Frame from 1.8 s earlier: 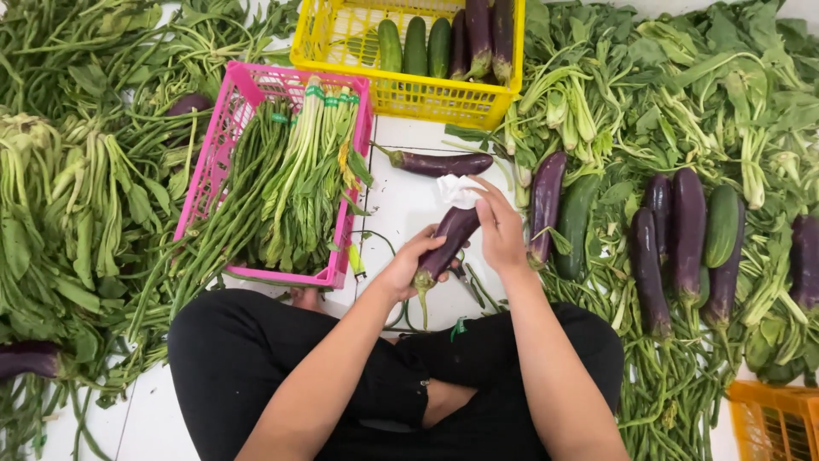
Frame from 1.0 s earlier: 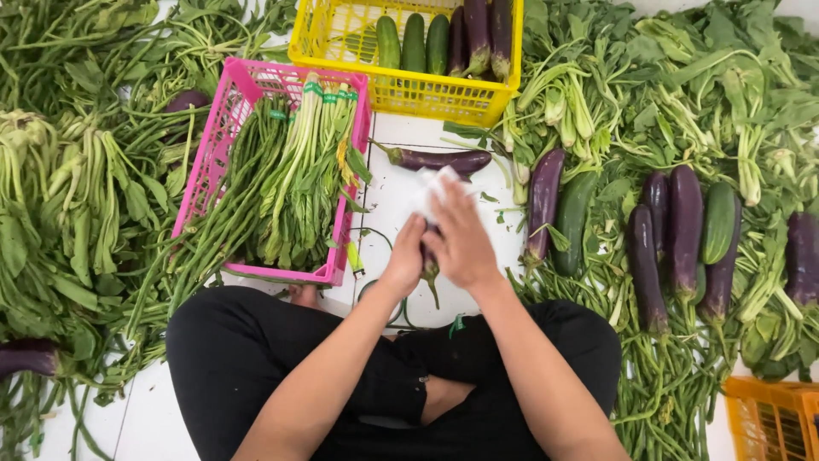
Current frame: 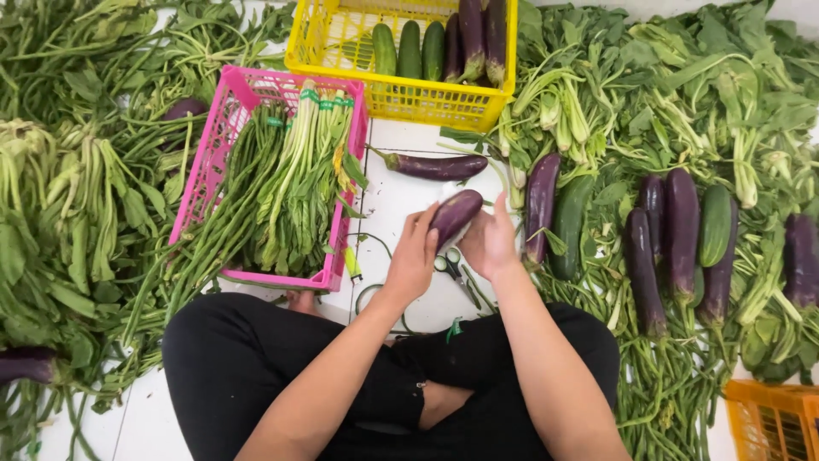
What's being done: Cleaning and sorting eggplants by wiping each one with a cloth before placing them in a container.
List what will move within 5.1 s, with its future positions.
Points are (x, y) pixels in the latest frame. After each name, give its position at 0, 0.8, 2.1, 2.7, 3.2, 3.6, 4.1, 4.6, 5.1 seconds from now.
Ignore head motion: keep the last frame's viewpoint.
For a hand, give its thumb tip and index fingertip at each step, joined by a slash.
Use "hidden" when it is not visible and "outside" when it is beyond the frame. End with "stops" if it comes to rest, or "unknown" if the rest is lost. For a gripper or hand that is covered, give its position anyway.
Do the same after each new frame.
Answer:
plump purple eggplant: (452, 219) (420, 207) (418, 208) (420, 211) (432, 220) (449, 238) (452, 236) (454, 241) (449, 249)
white wiping cloth: (476, 218) (414, 211) (419, 222) (425, 220) (449, 215) (473, 172) (456, 189) stops
left hand: (433, 228)/(436, 203) (408, 218)/(407, 205) (409, 213)/(407, 202) (416, 216)/(409, 200) (435, 217)/(425, 197) (448, 231)/(441, 209) (450, 246)/(440, 216) (449, 235)/(435, 213) (441, 234)/(453, 225)
right hand: (509, 193)/(453, 197) (404, 254)/(416, 204) (410, 256)/(421, 215) (423, 252)/(437, 218) (449, 230)/(439, 220) (463, 207)/(480, 173) (473, 201)/(459, 187) (512, 196)/(465, 189) (472, 207)/(465, 190)

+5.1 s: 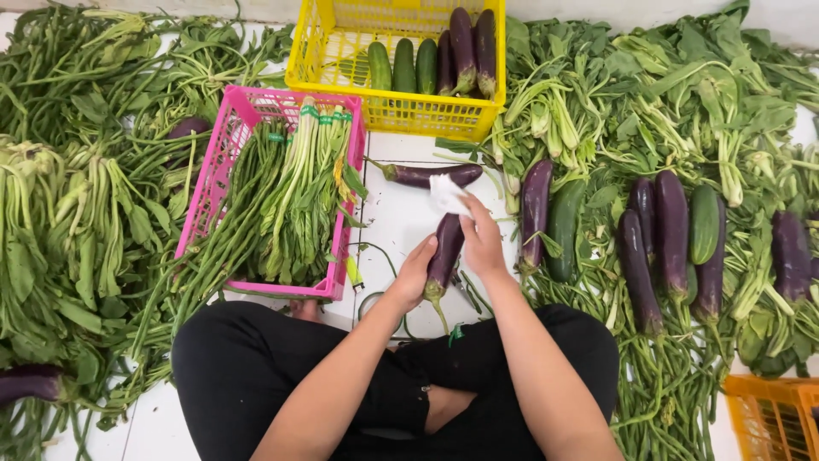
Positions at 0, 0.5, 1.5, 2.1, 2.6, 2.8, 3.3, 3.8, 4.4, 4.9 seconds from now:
plump purple eggplant: (444, 252) (429, 260) (420, 256) (435, 248) (448, 242) (433, 230) (436, 251) (439, 248) (438, 238) (453, 254)
white wiping cloth: (447, 195) (430, 220) (423, 215) (438, 207) (468, 202) (457, 221) (456, 201) (437, 229) (453, 195) (464, 191)
left hand: (436, 238)/(447, 229) (421, 234)/(427, 228) (411, 231)/(428, 239) (419, 233)/(441, 240) (432, 236)/(451, 247) (418, 227)/(436, 234) (431, 241)/(429, 241) (440, 251)/(433, 245) (420, 236)/(428, 228) (437, 247)/(448, 246)
right hand: (465, 211)/(458, 195) (435, 251)/(422, 224) (433, 247)/(420, 225) (451, 236)/(437, 213) (472, 219)/(469, 204) (457, 239)/(456, 227) (466, 222)/(457, 202) (459, 227)/(433, 224) (466, 213)/(460, 194) (485, 211)/(480, 204)

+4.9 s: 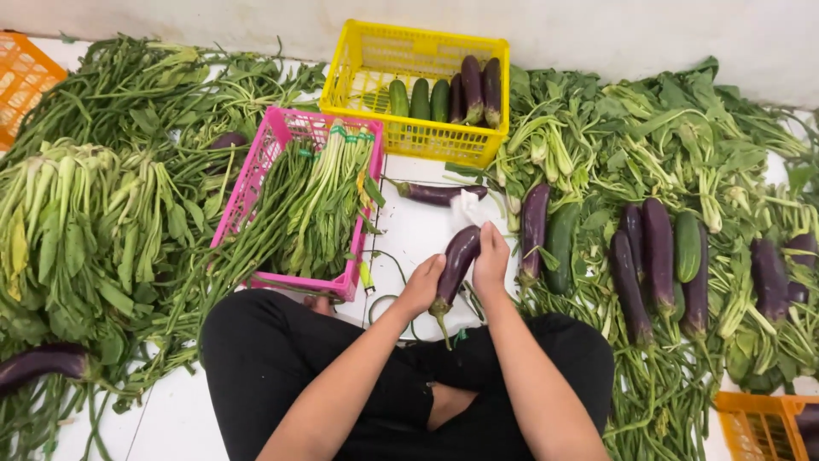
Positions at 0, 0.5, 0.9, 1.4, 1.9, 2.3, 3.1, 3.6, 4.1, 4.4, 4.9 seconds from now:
plump purple eggplant: (457, 264) (433, 270) (418, 223) (448, 247) (436, 243) (425, 270) (438, 233) (443, 236) (425, 231) (416, 228) (406, 218)
white wiping cloth: (468, 210) (442, 215) (409, 240) (455, 204) (463, 219) (424, 211) (464, 202) (457, 205) (439, 231) (423, 228) (463, 254)
left hand: (443, 255)/(453, 258) (428, 247)/(442, 254) (417, 238)/(429, 241) (430, 241)/(448, 258) (419, 231)/(439, 251) (420, 241)/(437, 256) (432, 233)/(433, 226) (435, 237)/(439, 231) (425, 234)/(423, 233) (424, 244)/(416, 236) (390, 216)/(407, 226)
right hand: (487, 228)/(483, 223) (428, 257)/(430, 224) (406, 292)/(404, 252) (495, 222)/(464, 204) (461, 235)/(466, 225) (415, 249)/(413, 219) (479, 209)/(460, 212) (465, 219)/(462, 213) (432, 242)/(440, 236) (416, 252)/(423, 233) (472, 266)/(479, 249)

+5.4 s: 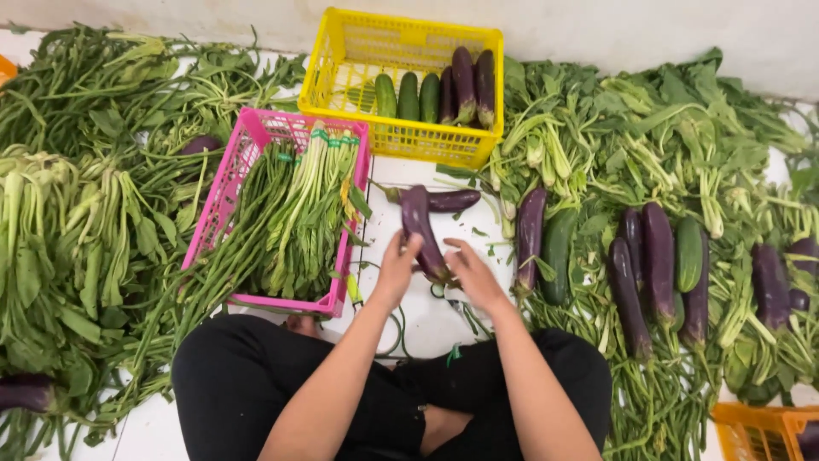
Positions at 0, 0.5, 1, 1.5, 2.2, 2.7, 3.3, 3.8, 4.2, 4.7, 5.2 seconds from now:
plump purple eggplant: (421, 233) (454, 159) (434, 82) (429, 85) (444, 95) stops
slender purple eggplant: (440, 200) (440, 200) (440, 200) (440, 200) (440, 200) (440, 200) (447, 203) (440, 208) (435, 255) stops
white wiping cloth: (468, 284) (468, 284) (468, 284) (468, 284) (468, 284) (473, 282) (469, 283) (476, 252) (483, 222) (444, 234) (433, 247)
left hand: (419, 232)/(414, 226) (418, 247)/(429, 243) (420, 257)/(427, 249) (417, 254)/(425, 245) (421, 266)/(430, 259) (419, 248)/(429, 242) (430, 215)/(423, 198) (448, 228)/(440, 223) (431, 254)/(435, 240) (429, 250)/(431, 233) (438, 259)/(432, 243)
right hand: (446, 254)/(444, 240) (436, 187)/(472, 159) (429, 115)/(437, 88) (424, 105)/(434, 97) (489, 288)/(494, 279) (483, 276)/(499, 261) (475, 274)/(494, 270) (492, 238)/(493, 229) (491, 223)/(487, 212) (443, 263)/(439, 230) (440, 262)/(439, 231)

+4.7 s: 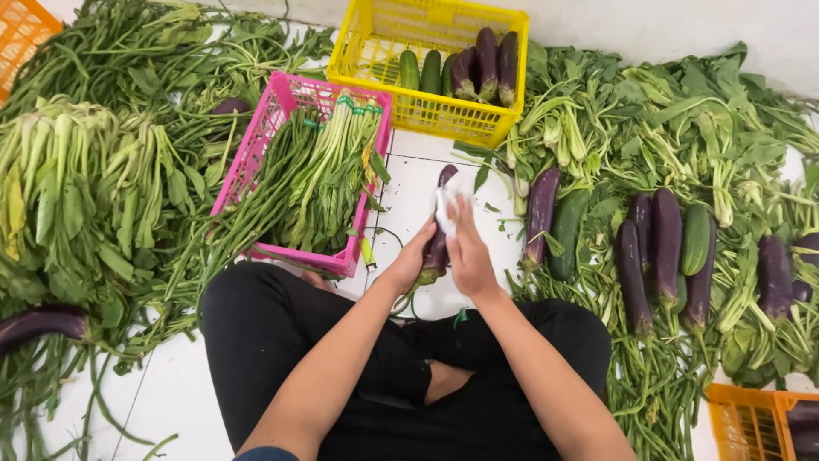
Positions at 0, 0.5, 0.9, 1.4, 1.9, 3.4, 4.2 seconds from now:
slender purple eggplant: (440, 224) (441, 219) (438, 221) (463, 238) (457, 224) (443, 242) (448, 232)
white wiping cloth: (453, 201) (441, 217) (441, 211) (491, 190) (482, 196) (458, 196) (465, 188)
left hand: (437, 222)/(440, 208) (445, 229)/(440, 216) (440, 227)/(440, 212) (459, 244)/(461, 228) (448, 228)/(452, 214) (441, 229)/(441, 212) (445, 225)/(444, 202)
right hand: (449, 233)/(448, 202) (447, 235)/(448, 206) (446, 236)/(450, 204) (492, 202)/(498, 192) (482, 214)/(476, 213) (453, 212)/(448, 187) (472, 203)/(468, 179)

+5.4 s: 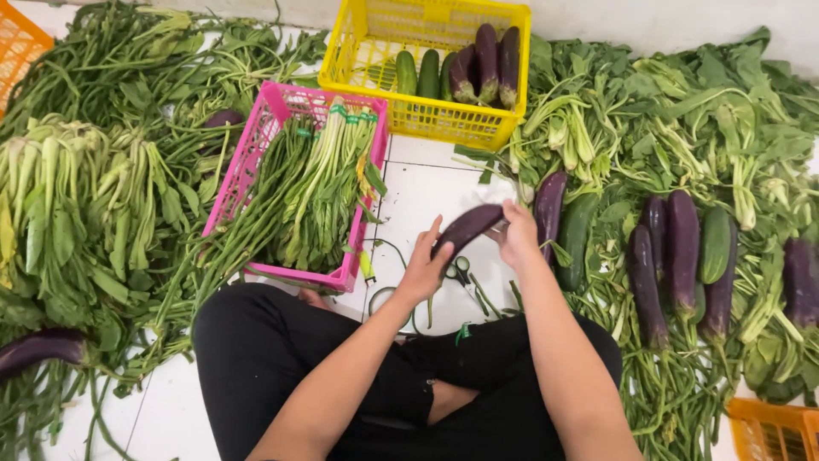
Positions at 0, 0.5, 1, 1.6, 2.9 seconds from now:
slender purple eggplant: (463, 230) (413, 211) (423, 216) (456, 232) hidden
white wiping cloth: (496, 207) (415, 237) (464, 271) (481, 277) (481, 277)
left hand: (452, 244)/(440, 218) (401, 225)/(406, 212) (410, 224)/(412, 210) (455, 245)/(442, 222) (448, 248)/(457, 239)
right hand: (510, 200)/(505, 201) (419, 265)/(412, 250) (481, 260)/(486, 244) (455, 257)/(462, 237) (478, 75)/(491, 69)

